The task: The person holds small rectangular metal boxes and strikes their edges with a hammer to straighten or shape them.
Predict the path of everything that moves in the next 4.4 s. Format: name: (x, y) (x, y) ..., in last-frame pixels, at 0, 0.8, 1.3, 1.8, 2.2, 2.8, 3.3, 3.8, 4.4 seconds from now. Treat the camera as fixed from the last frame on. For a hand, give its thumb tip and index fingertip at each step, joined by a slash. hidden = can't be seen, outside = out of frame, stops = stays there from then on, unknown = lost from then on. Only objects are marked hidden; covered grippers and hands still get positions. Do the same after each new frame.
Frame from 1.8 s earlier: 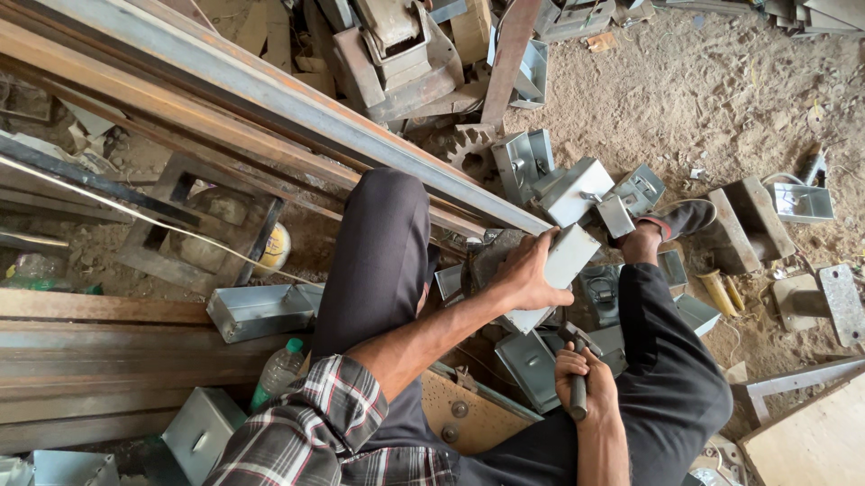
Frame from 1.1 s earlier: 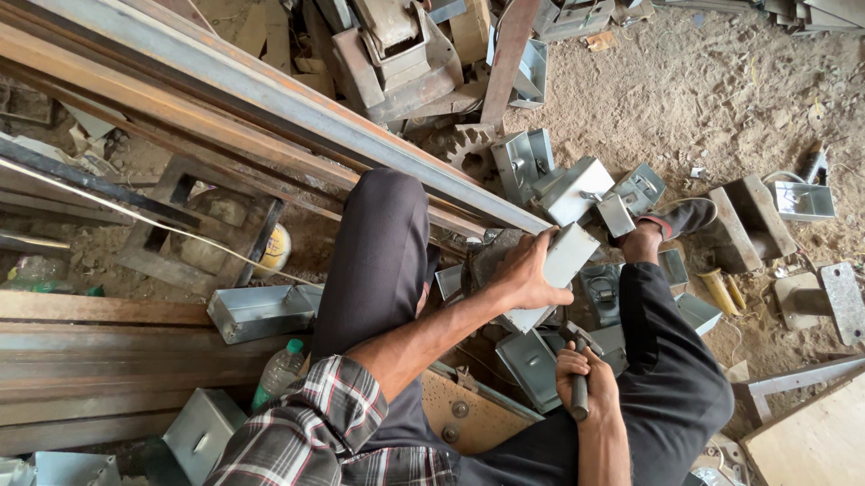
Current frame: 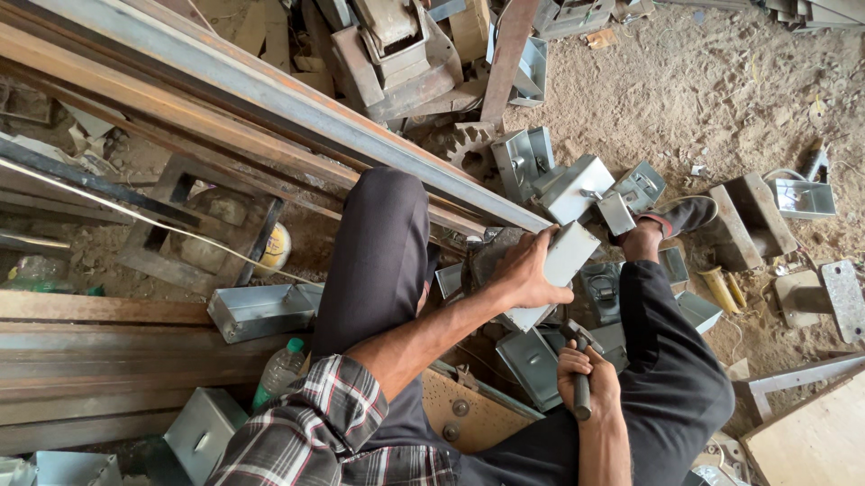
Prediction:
left hand: (565, 299)/(549, 223) (565, 299)/(550, 223) (565, 299)/(550, 224) (566, 298)/(550, 224) (566, 298)/(551, 223) (566, 298)/(549, 223) (579, 287)/(550, 222) stops

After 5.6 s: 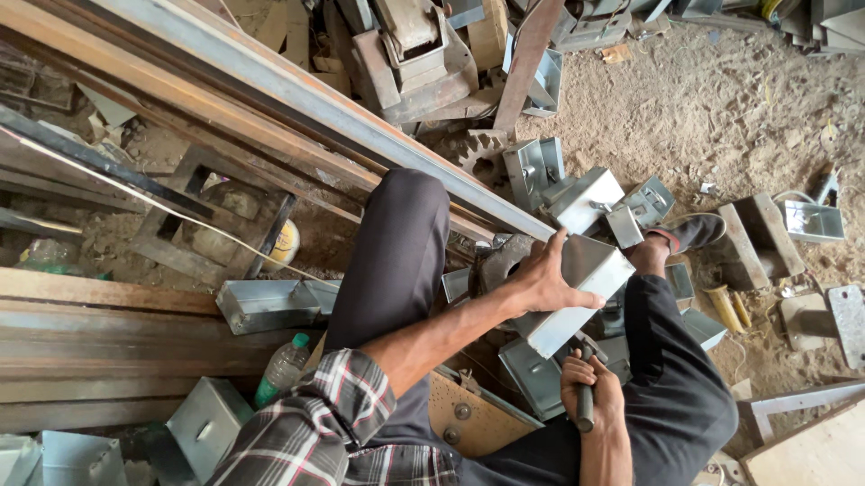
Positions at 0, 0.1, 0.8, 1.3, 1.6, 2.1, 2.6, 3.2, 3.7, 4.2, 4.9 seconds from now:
small rectangular metal box: (576, 292) (573, 287) (596, 274) (587, 263) (585, 260) (588, 265) (594, 263) (598, 263) (594, 262) (624, 271) (569, 251)
steel-handled hammer: (585, 378) (582, 379) (585, 381) (588, 379) (587, 378) (587, 380) (585, 381) (588, 378) (586, 378) (598, 394) (554, 368)
left hand: (597, 309)/(557, 227) (596, 308)/(559, 215) (629, 316)/(612, 233) (619, 303)/(612, 235) (618, 297)/(607, 232) (610, 301)/(602, 213) (619, 301)/(617, 227) (624, 300)/(620, 224) (620, 299)/(617, 226) (634, 313)/(640, 237) (580, 299)/(579, 209)
right hand: (592, 351)/(582, 351) (589, 350)/(579, 351) (594, 350)/(582, 349) (597, 350)/(586, 350) (597, 350)/(584, 349) (597, 351)/(584, 351) (594, 350)/(583, 351) (594, 350)/(583, 349) (593, 350)/(582, 350) (608, 361)/(599, 365) (568, 347)/(565, 356)

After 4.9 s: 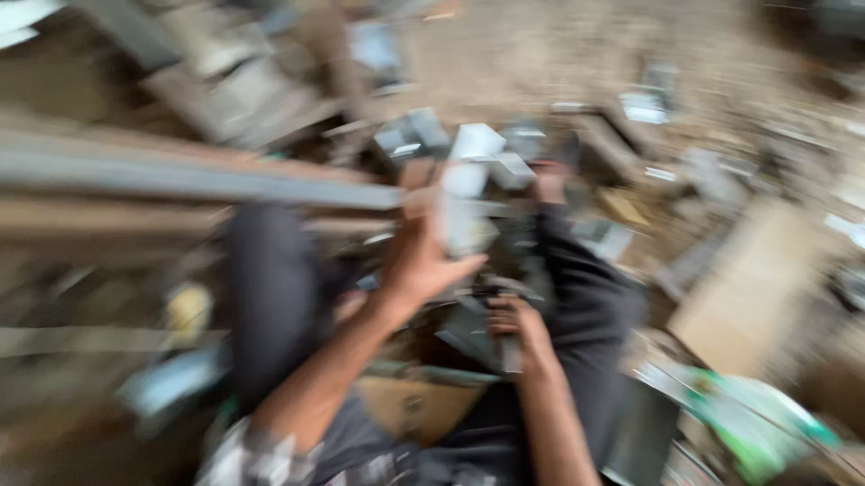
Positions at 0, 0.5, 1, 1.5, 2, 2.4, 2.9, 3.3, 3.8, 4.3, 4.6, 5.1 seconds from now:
small rectangular metal box: (457, 220) (475, 214) (481, 213) (482, 214) (483, 214) (481, 213) (481, 214) (481, 214) (480, 214) (481, 213) (481, 213) (481, 230)
steel-handled hammer: (503, 324) (525, 320) (524, 322) (524, 323) (526, 324) (525, 322) (524, 322) stops
left hand: (485, 261)/(450, 177) (492, 267)/(446, 163) (497, 267)/(457, 169) (498, 268)/(460, 170) (498, 266)/(460, 170) (497, 267)/(459, 168) (497, 266)/(457, 169) (497, 266)/(457, 169) (497, 266)/(457, 169) (497, 267)/(460, 169) (496, 265)/(459, 169) (501, 259)/(411, 166)
right hand: (509, 299)/(508, 308) (522, 289)/(515, 297) (523, 291)/(513, 300) (523, 292)/(514, 300) (522, 293)/(515, 300) (523, 291)/(514, 299) (522, 289)/(512, 298) (523, 283)/(510, 297) (523, 282)/(509, 297) (524, 282)/(508, 297) (525, 279)/(507, 296) (535, 275)/(510, 284)

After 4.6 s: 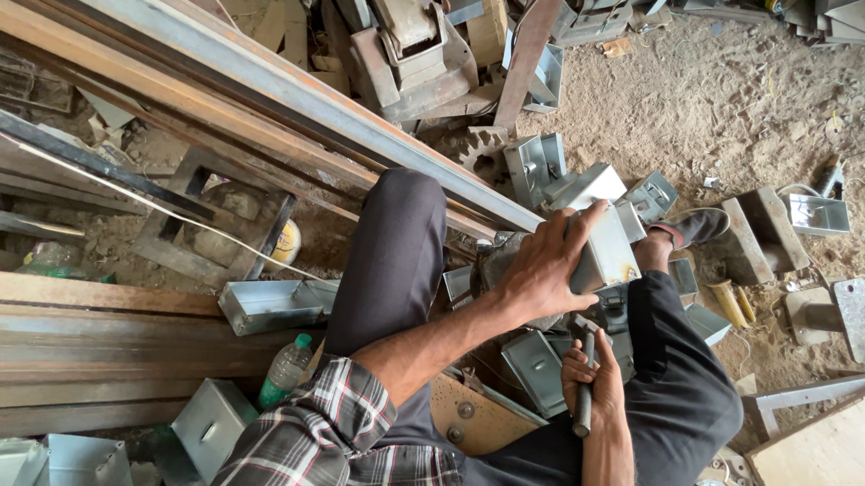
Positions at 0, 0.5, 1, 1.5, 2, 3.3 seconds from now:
small rectangular metal box: (599, 251) (587, 268) (603, 284) (571, 289) (558, 273) (560, 267)
steel-handled hammer: (587, 370) (592, 365) (604, 372) (612, 364) (627, 352) (620, 302)
left hand: (592, 305)/(598, 203) (604, 301)/(548, 185) (619, 279)/(592, 195) (560, 292)/(560, 270) (559, 296)/(542, 263) (554, 291)/(544, 250)
right hand: (604, 331)/(579, 342) (623, 331)/(591, 330) (630, 341)/(597, 353) (646, 343)/(609, 336) (625, 336)/(610, 340) (609, 289)/(612, 295)

